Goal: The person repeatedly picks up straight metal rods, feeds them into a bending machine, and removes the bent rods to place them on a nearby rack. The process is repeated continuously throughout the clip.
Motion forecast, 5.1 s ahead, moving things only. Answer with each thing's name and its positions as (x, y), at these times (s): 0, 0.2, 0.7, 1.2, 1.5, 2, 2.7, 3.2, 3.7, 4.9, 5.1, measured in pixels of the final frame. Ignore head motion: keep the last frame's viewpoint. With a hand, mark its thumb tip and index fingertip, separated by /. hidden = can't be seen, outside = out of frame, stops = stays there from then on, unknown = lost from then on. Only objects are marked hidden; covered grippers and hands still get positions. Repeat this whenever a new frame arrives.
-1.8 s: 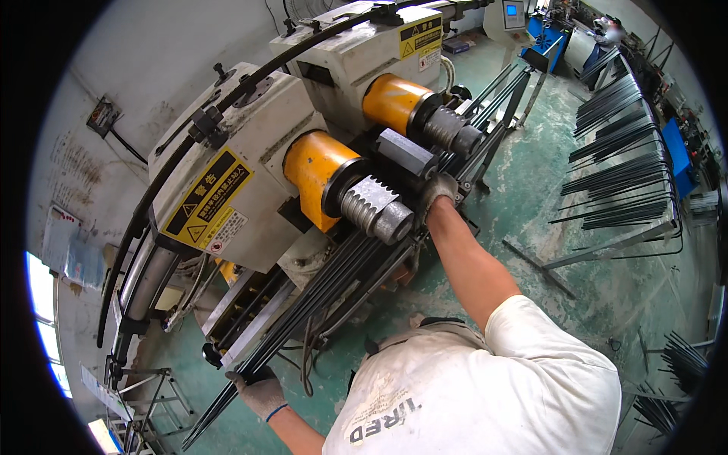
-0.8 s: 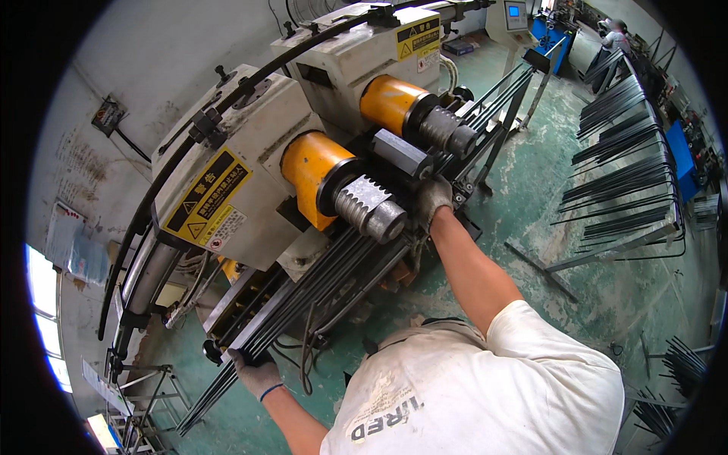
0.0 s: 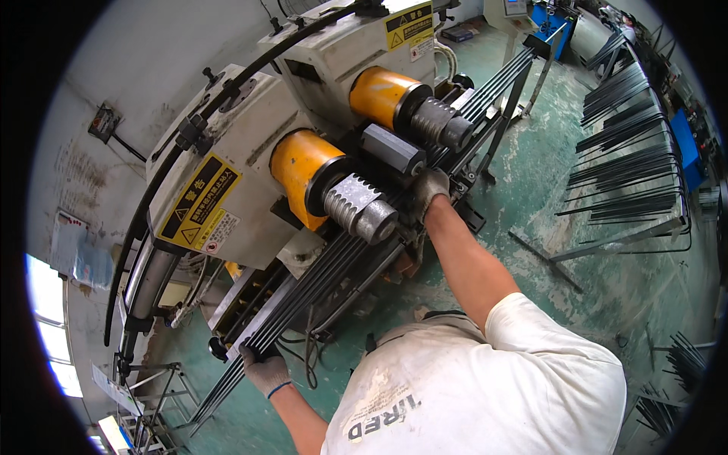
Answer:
bundle of dark metal rods: (400, 193) (400, 193) (427, 189) (386, 213) (366, 229) (346, 254) (344, 252) (346, 252) (349, 248) (422, 238) (413, 226)
left hand: (238, 346)/(242, 338) (248, 332)/(252, 324) (250, 337)/(253, 330) (252, 343)/(255, 331) (216, 400)/(215, 392) (197, 417)/(200, 406) (201, 413)/(199, 402) (204, 412)/(198, 405) (201, 419)/(199, 406) (291, 373)/(299, 363) (292, 365)/(298, 357)
right hand: (406, 177)/(401, 174) (402, 171)/(401, 174) (464, 207)/(458, 207) (449, 252)/(451, 255) (466, 281)/(468, 287) (450, 307)/(455, 309) (440, 304)/(446, 305) (449, 304)/(455, 305) (437, 316)/(452, 313) (432, 248)/(442, 250) (438, 270)/(449, 271)

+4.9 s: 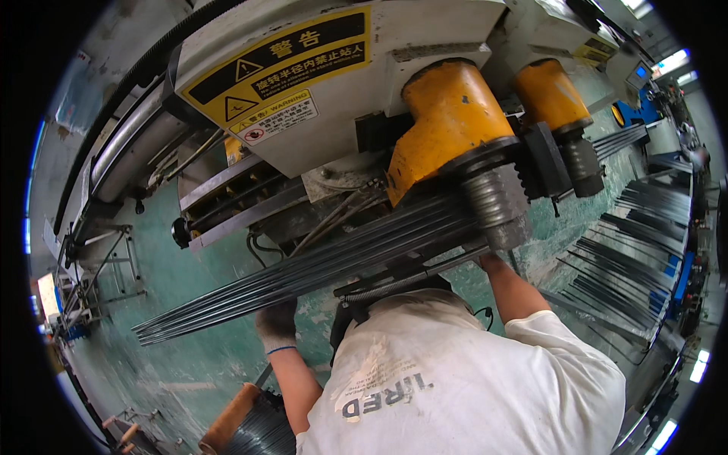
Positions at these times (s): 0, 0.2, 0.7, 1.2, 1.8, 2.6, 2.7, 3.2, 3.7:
bundle of dark metal rods: (455, 216) (454, 201) (454, 201) (484, 161) (481, 171) (475, 160) stops
left hand: (262, 296)/(274, 287) (268, 289)/(278, 282) (249, 293)/(261, 291) (197, 311)/(207, 278) (73, 210)/(74, 126) outside/(641, 22) outside/(639, 18) (621, 7)/(653, 29) (617, 6)/(652, 29)
right hand: (462, 232)/(466, 237) (457, 254)/(462, 259) (521, 216)/(516, 207) (547, 161)/(532, 156) (541, 150)/(534, 144) (550, 155)/(546, 148) (551, 155)/(547, 149) (546, 154)/(543, 144) (549, 155)/(542, 144)

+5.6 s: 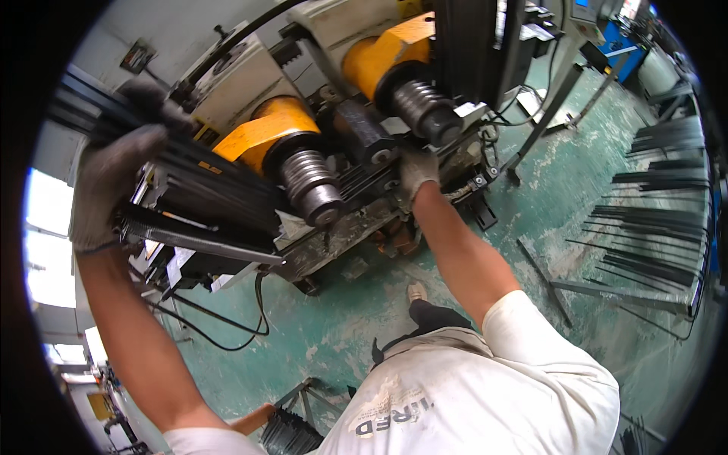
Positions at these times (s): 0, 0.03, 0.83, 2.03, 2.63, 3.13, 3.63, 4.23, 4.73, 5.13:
bundle of dark metal rods: (370, 176) (370, 182) (679, 335) hidden hidden hidden hidden hidden hidden hidden
left hand: (149, 140)/(156, 116) (144, 146)/(151, 126) (466, 352)/(475, 335) (414, 451)/(404, 446) outside outside stops
right hand: (385, 146)/(388, 138) (387, 147)/(390, 139) (681, 320)/(681, 322) (574, 317)/(576, 310) (371, 408)/(364, 398) outside outside/(331, 454) outside outside outside/(327, 448)

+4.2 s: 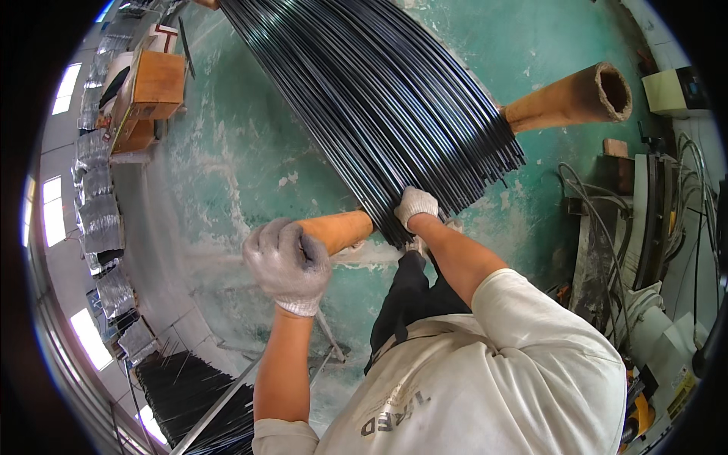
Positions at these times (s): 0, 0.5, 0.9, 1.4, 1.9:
bundle of dark metal rods: (336, 97) (336, 103) (368, 125) (413, 243) (511, 349)
left hand: (301, 236)/(298, 227) (302, 237)/(298, 230) (343, 271)/(339, 266) (402, 214)/(415, 221) (501, 273)/(508, 280)
right hand: (401, 207)/(408, 202) (394, 209)/(404, 197) (432, 216)/(443, 213) (494, 402)/(502, 402) (525, 414)/(527, 413)

